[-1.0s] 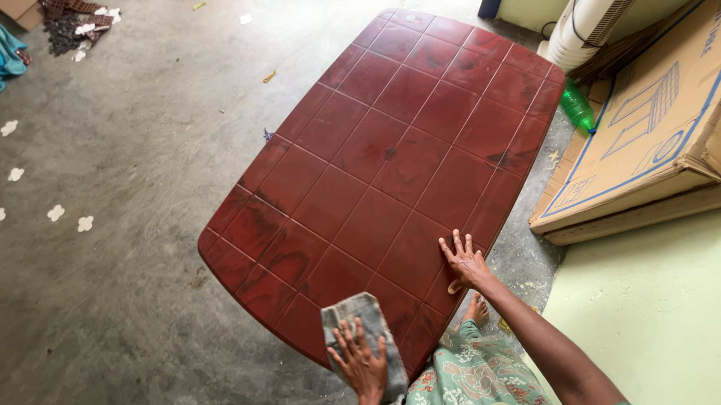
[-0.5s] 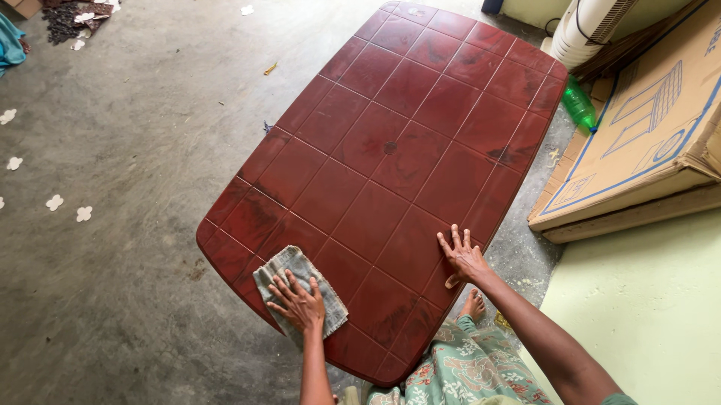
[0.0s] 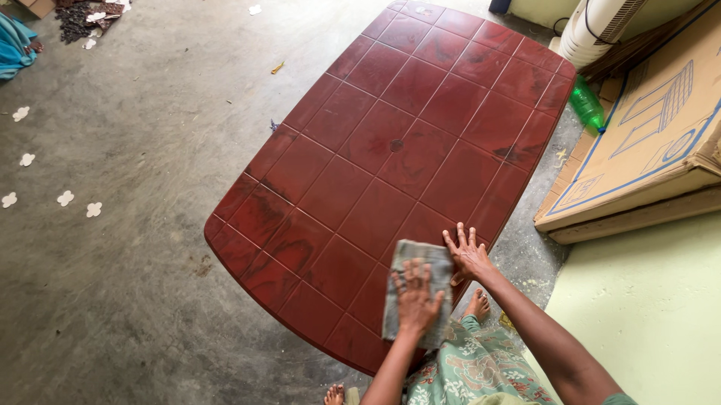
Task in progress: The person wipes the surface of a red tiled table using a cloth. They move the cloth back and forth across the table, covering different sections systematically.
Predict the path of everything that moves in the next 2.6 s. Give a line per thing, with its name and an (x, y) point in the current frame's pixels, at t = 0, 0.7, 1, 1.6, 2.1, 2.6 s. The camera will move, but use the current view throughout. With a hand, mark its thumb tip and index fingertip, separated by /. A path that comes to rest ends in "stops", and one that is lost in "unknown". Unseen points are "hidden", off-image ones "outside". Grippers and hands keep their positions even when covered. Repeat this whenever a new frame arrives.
grey cleaning cloth: (418, 292) (307, 276) (393, 276) (424, 257) (382, 305) (427, 275)
left hand: (439, 289)/(421, 261) (320, 253)/(294, 244) (394, 261)/(382, 245) (325, 289)/(310, 278) (327, 289)/(314, 280) (318, 295)/(305, 285)
right hand: (456, 285)/(446, 230) (404, 271)/(402, 247) (396, 265)/(393, 246) (417, 267)/(412, 242) (391, 325)/(377, 300) (401, 301)/(413, 262)

